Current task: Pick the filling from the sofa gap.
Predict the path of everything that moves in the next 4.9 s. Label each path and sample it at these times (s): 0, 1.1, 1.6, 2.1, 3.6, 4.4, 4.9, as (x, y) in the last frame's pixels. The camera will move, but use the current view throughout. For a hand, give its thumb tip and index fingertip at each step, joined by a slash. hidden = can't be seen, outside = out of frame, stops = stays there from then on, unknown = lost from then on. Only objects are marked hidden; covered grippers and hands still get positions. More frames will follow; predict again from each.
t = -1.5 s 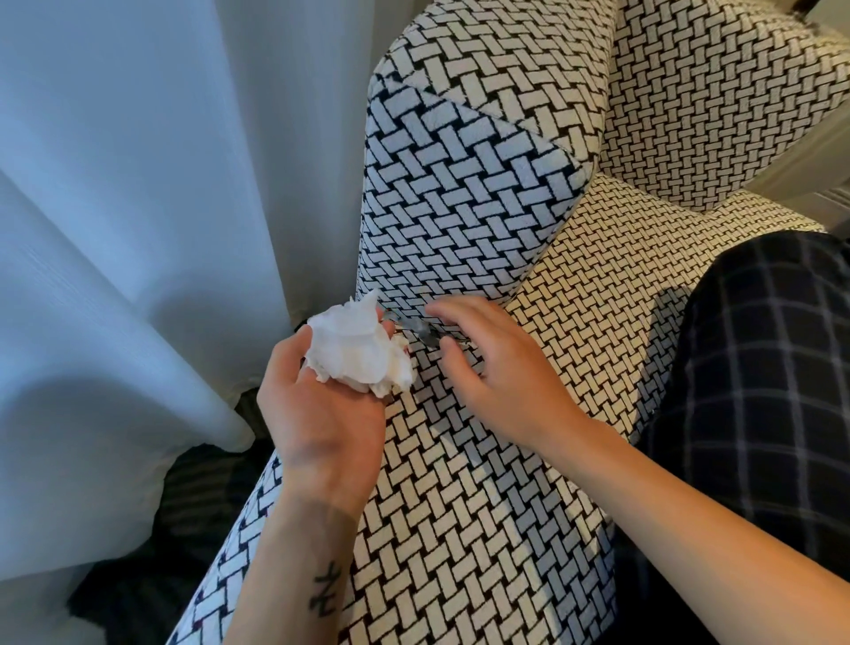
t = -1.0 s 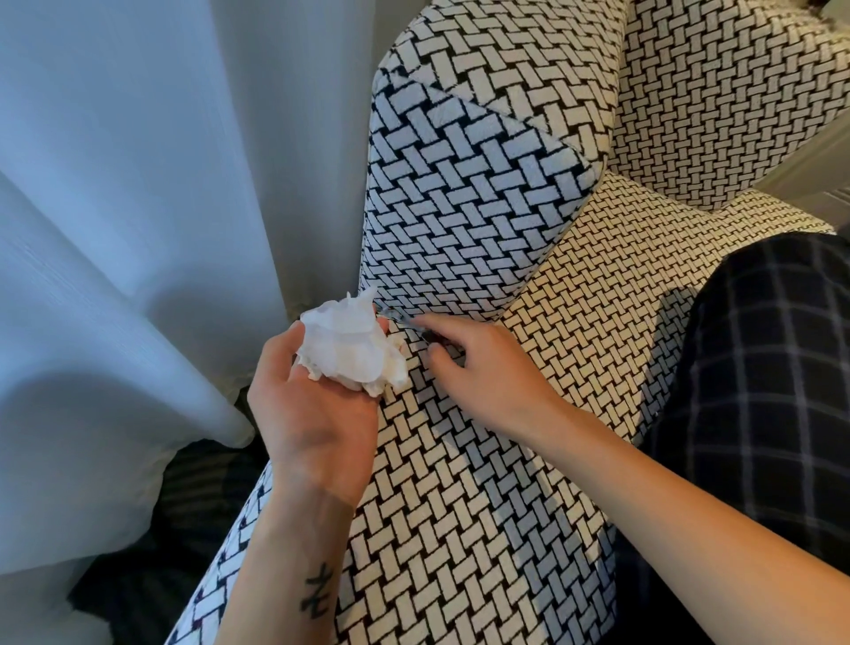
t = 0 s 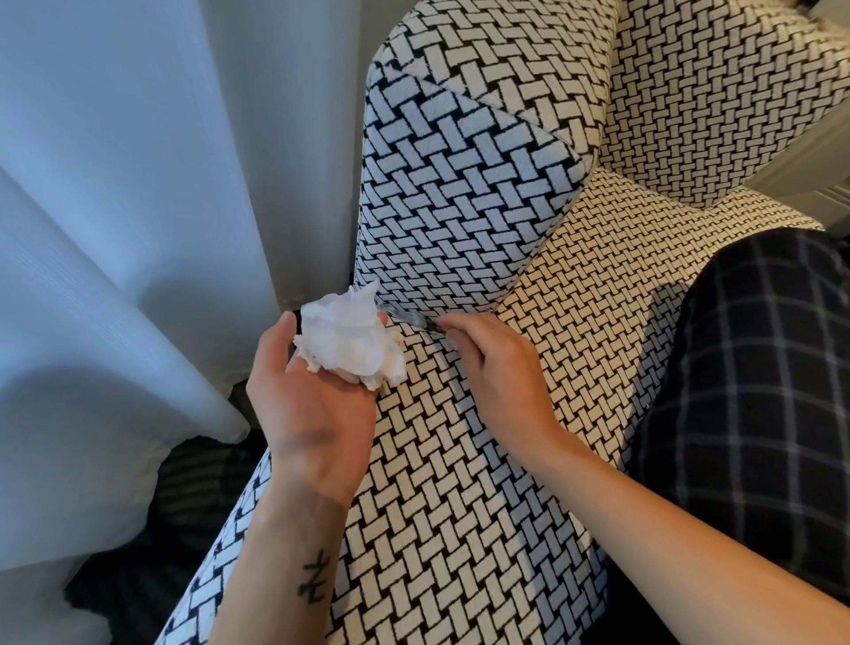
left hand: (298, 320)/(348, 307) (295, 327)/(342, 306) (302, 329)/(347, 304) (304, 334)/(346, 308) (316, 336)/(347, 314) (309, 337)/(336, 309) (305, 335)/(336, 311)
right hand: (454, 336)/(442, 315) (428, 331)/(410, 340) (405, 343)/(390, 301) (440, 345)/(402, 308) (405, 320)/(400, 331) (412, 327)/(398, 329) (387, 309)/(395, 345)

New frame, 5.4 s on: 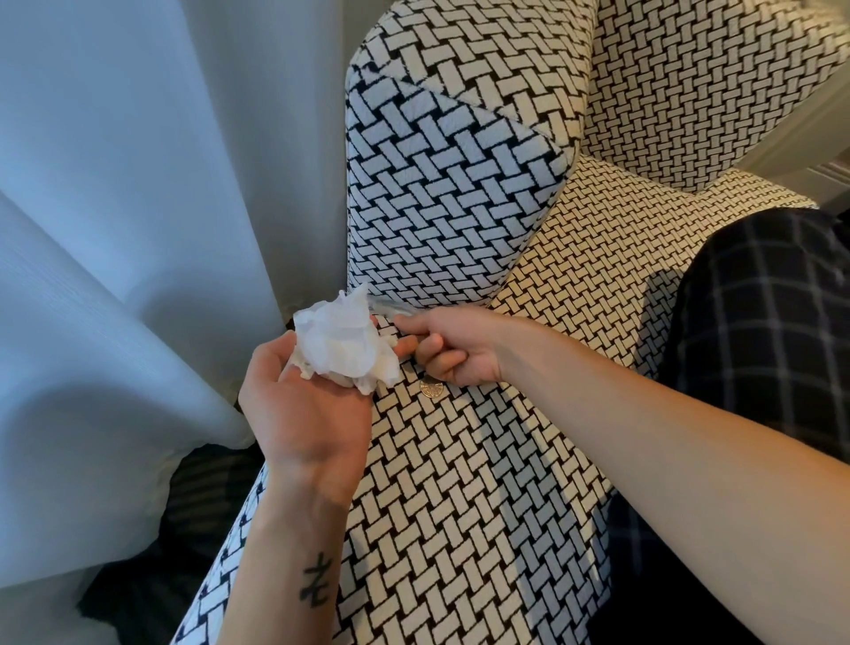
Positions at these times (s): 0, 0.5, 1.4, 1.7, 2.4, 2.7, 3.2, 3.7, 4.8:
crumpled white tissue wad: (344, 342) (349, 343) (368, 360) (364, 367) (354, 373) (356, 377) (334, 367) (324, 365) (343, 370)
translucent plastic wrapper strip: (390, 307) (402, 292) (393, 324) (361, 334) (323, 323) (330, 321) hidden hidden hidden
left hand: (307, 340)/(332, 311) (319, 342)/(336, 323) (343, 326)/(347, 301) (300, 323)/(354, 303) (342, 345)/(348, 306) (340, 348)/(344, 304) (240, 341)/(315, 340) (216, 347)/(306, 335) (268, 332)/(351, 313)
right hand: (400, 325)/(392, 329) (423, 312)/(410, 301) (412, 335)/(377, 313) (387, 351)/(358, 327) (363, 371)/(335, 306) (356, 338)/(344, 326) (365, 314)/(367, 307) (389, 304)/(344, 287) (344, 340)/(325, 322)

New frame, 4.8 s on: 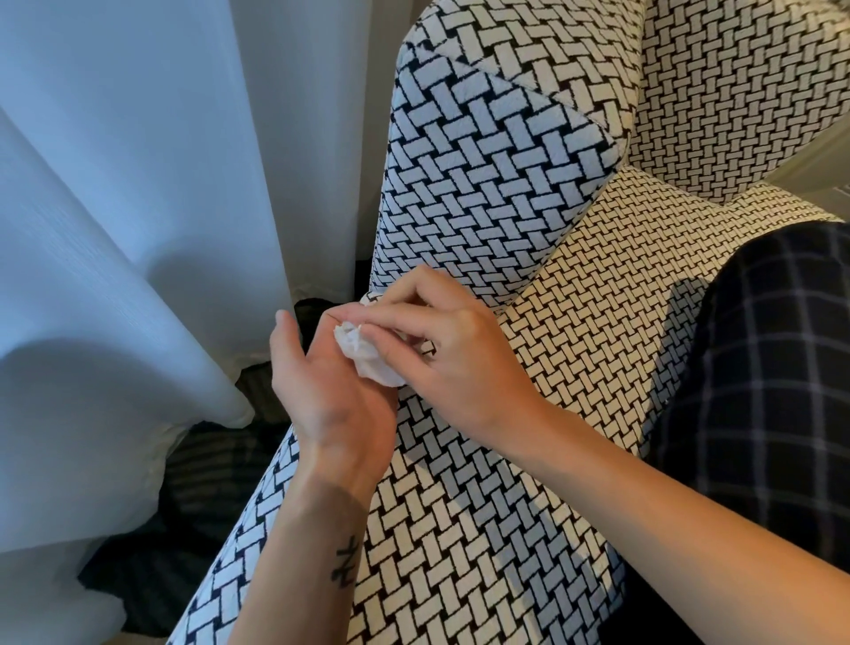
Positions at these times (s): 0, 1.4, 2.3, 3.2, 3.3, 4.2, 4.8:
crumpled white tissue wad: (369, 355) (354, 349) (393, 359) (529, 363) (584, 346) outside outside
small round coin: hidden hidden (455, 369) (608, 326) (676, 311) hidden hidden
left hand: (297, 311)/(380, 298) (330, 312)/(342, 315) (374, 320)/(390, 323) (507, 323)/(532, 313) (557, 303)/(590, 295) outside outside
right hand: (374, 324)/(355, 304) (392, 320)/(399, 281) (457, 373)/(462, 361) (595, 326)/(586, 322) (661, 306)/(649, 298) outside outside

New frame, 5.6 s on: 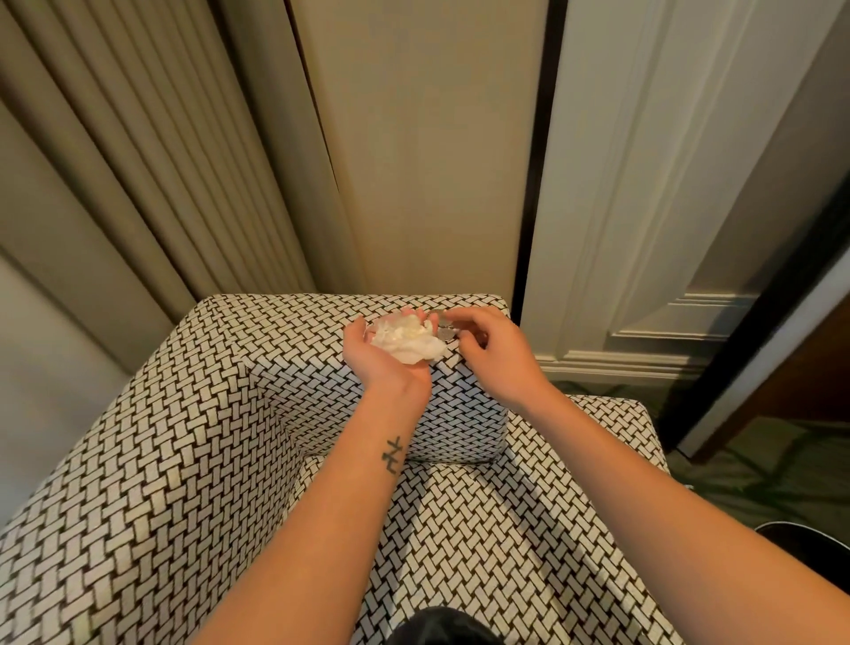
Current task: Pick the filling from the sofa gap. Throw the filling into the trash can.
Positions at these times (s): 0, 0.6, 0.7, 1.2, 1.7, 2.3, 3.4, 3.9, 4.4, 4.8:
crumpled white tissue wad: (408, 339) (454, 381) (466, 389) (657, 476) outside outside outside hidden hidden hidden
left hand: (374, 314)/(405, 309) (409, 344)/(444, 333) (420, 351)/(455, 340) (589, 406)/(629, 402) outside outside (782, 559)/(795, 576) (609, 465)/(637, 468) (452, 378)/(472, 368) (422, 329)/(418, 300)
right hand: (464, 332)/(442, 313) (501, 380)/(481, 352) (516, 391)/(496, 364) (704, 456)/(683, 422) outside outside outside (694, 490)/(667, 472) (494, 383)/(476, 373) (442, 341)/(435, 297)

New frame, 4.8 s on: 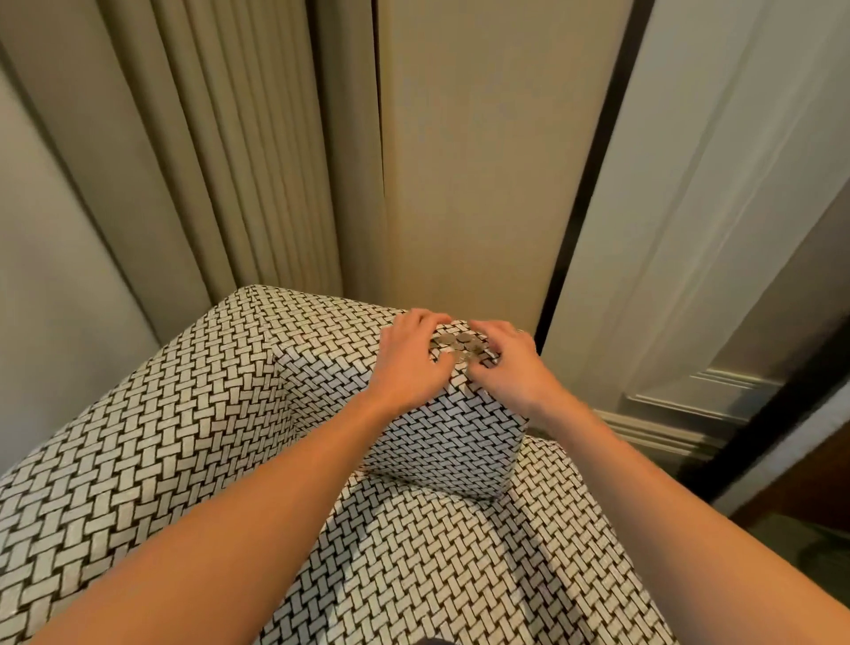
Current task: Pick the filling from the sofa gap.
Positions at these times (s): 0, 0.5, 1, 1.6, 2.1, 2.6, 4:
small pile of coins: (462, 346) (453, 341) (458, 344) (456, 344) (456, 343) (450, 339) (433, 334)
left hand: (452, 348)/(452, 320) (456, 340)/(456, 327) (446, 335)/(451, 336) (446, 332)/(441, 322) (444, 336)/(449, 332) (442, 337)/(442, 333) (427, 346)/(437, 323)
right hand: (469, 362)/(469, 320) (465, 345)/(459, 334) (475, 348)/(470, 340) (468, 344)/(464, 342) (479, 347)/(471, 350) (463, 347)/(453, 333) (442, 340)/(432, 334)

